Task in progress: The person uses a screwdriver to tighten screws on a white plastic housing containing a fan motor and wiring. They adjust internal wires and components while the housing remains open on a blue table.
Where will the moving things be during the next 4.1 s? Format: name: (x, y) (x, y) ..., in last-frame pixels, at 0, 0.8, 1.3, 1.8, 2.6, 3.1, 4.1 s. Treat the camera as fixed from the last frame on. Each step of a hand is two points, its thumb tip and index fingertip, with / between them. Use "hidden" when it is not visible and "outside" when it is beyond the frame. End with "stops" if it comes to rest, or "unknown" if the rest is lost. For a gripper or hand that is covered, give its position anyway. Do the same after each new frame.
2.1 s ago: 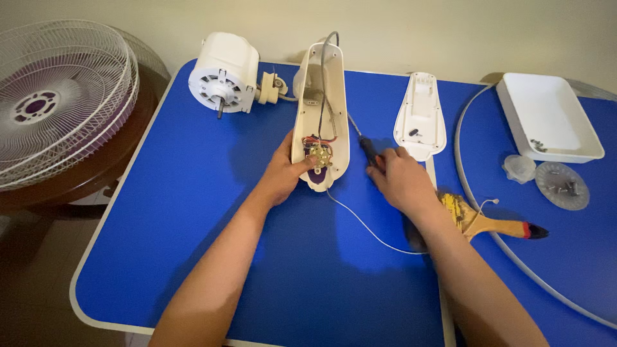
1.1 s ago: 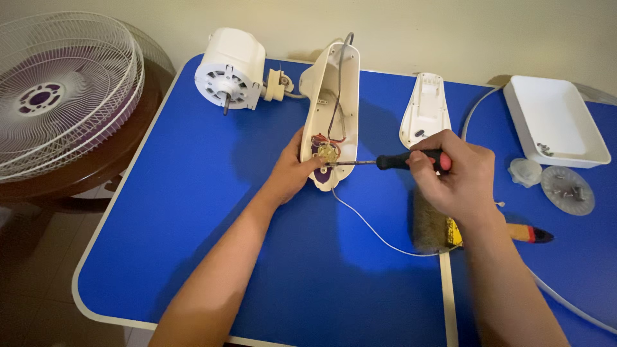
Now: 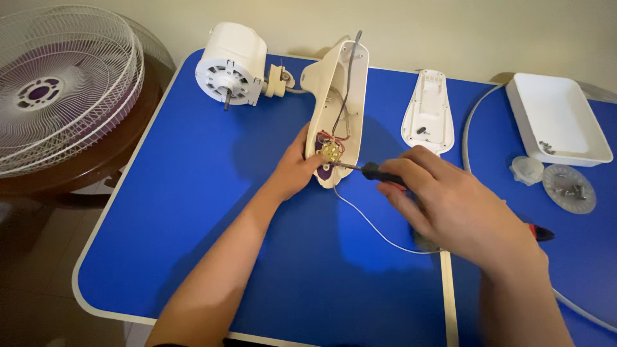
black and red screwdriver: (372, 172) (383, 169) (373, 172) (417, 149) (384, 143) stops
right hand: (382, 192)/(387, 173) (389, 179)/(414, 157) (382, 175)/(404, 172) (444, 135)/(452, 130) (388, 171)/(393, 149) (338, 157)/(337, 143) (341, 161)/(334, 146)

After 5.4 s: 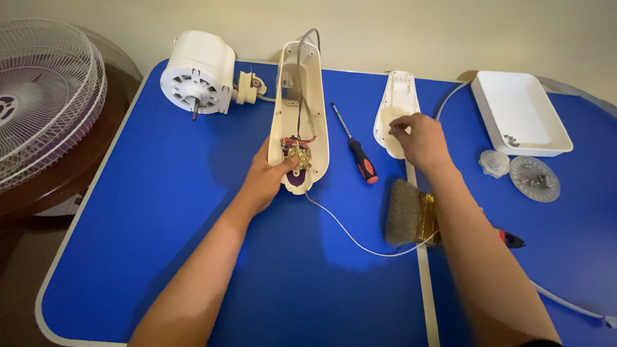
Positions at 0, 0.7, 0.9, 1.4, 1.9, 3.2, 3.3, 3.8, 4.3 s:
right hand: (393, 132)/(393, 125) (348, 124)/(349, 121) (304, 151)/(304, 147) (301, 160)/(299, 151) (302, 159)/(299, 151) (310, 162)/(307, 151) (307, 170)/(303, 157) (308, 200)/(305, 193) (305, 196)/(309, 188)

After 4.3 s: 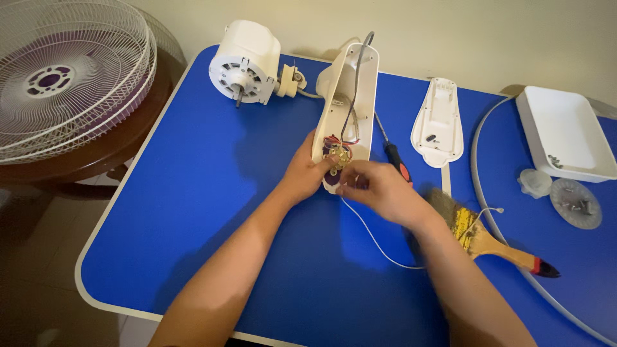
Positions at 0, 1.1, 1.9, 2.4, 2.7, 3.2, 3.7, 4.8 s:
left hand: (337, 156)/(331, 130) (337, 156)/(332, 128) (344, 159)/(333, 132) (343, 158)/(331, 133) (347, 159)/(334, 136) (349, 162)/(332, 128) (344, 164)/(333, 130) (341, 160)/(329, 129)
right hand: (340, 194)/(344, 186) (348, 163)/(350, 158) (350, 163)/(350, 157) (349, 165)/(348, 158) (354, 160)/(355, 154) (345, 159)/(345, 153) stops

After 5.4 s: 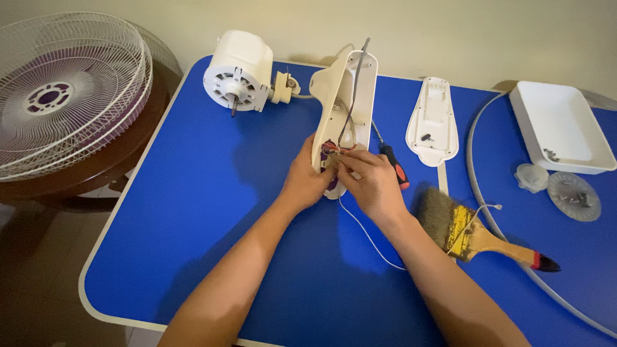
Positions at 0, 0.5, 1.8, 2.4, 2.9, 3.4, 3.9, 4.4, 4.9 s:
right hand: (340, 170)/(340, 159) (344, 167)/(343, 154) (342, 168)/(343, 163) (357, 153)/(358, 149) (350, 159)/(348, 150) (340, 160)/(338, 152) (337, 160)/(336, 154) (335, 159)/(335, 156) (344, 170)/(337, 158)

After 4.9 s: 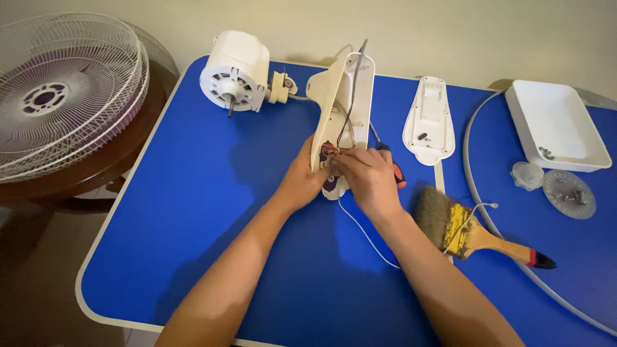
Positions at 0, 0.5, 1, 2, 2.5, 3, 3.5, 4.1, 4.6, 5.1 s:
black and red screwdriver: (383, 147) (383, 147) (383, 147) (383, 147) (383, 147) (383, 147) (383, 147) (382, 154) (436, 145) (409, 173)
right hand: (342, 169)/(335, 157) (346, 169)/(336, 153) (346, 168)/(337, 152) (352, 158)/(369, 136) (341, 160)/(346, 148) (339, 159)/(348, 147) (340, 153)/(347, 147) (383, 181)/(399, 174) (482, 157)/(478, 156) (456, 174)/(455, 176)

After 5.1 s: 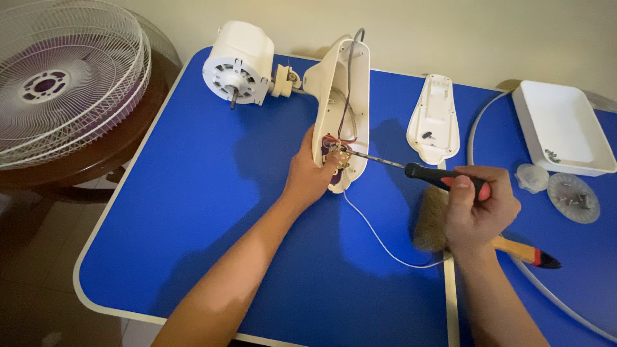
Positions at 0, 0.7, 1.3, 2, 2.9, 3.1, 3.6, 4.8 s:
black and red screwdriver: (417, 171) (413, 170) (413, 170) (391, 171) (385, 153) (388, 159) (407, 165) (449, 161)
right hand: (466, 172)/(465, 175) (456, 171)/(458, 173) (463, 171)/(460, 170) (423, 178)/(437, 164) (427, 155)/(437, 139) (426, 148)/(438, 155) (436, 154)/(445, 148) (427, 151)/(443, 145)

